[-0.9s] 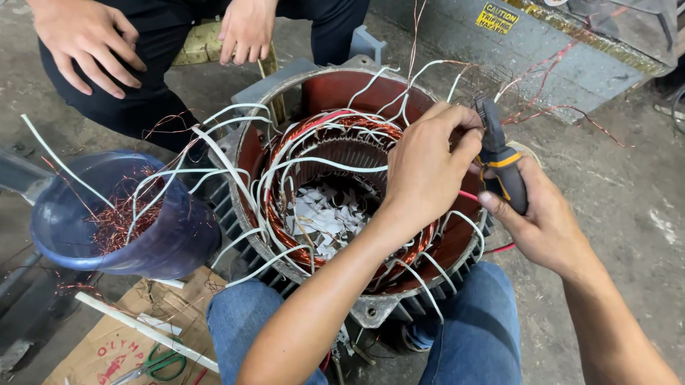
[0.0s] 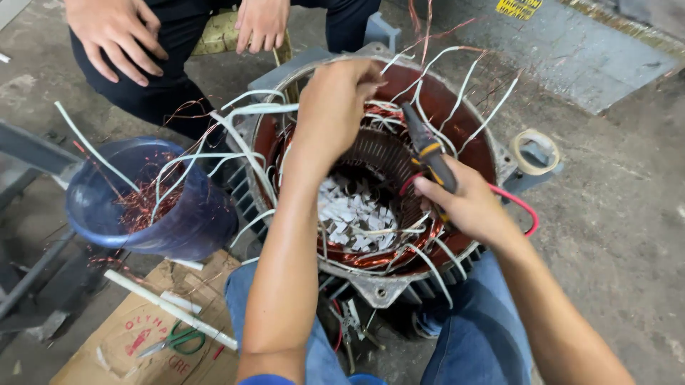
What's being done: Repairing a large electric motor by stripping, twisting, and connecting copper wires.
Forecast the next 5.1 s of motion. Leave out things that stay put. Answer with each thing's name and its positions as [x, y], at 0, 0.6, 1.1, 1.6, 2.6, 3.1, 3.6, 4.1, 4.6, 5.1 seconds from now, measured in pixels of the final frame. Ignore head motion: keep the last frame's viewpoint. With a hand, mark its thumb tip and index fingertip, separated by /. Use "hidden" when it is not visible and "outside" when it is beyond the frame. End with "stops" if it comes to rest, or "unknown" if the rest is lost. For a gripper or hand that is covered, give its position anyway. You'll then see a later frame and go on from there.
black and yellow pliers: [428, 152] [574, 328] outside hidden hidden hidden hidden hidden hidden hidden
bunch of white-sleeved copper wire leads: [420, 78] [420, 78] [420, 78] [420, 78] [378, 97] [382, 91] [427, 71] [419, 71] [419, 72] [425, 74]
right hand: [423, 186]/[424, 185] [585, 372]/[561, 345] outside [483, 186]/[475, 176] [383, 110]/[383, 108] [389, 106]/[389, 96] [425, 81]/[422, 77] [422, 79]/[419, 73] [430, 78]/[426, 72] [431, 80]/[428, 72]

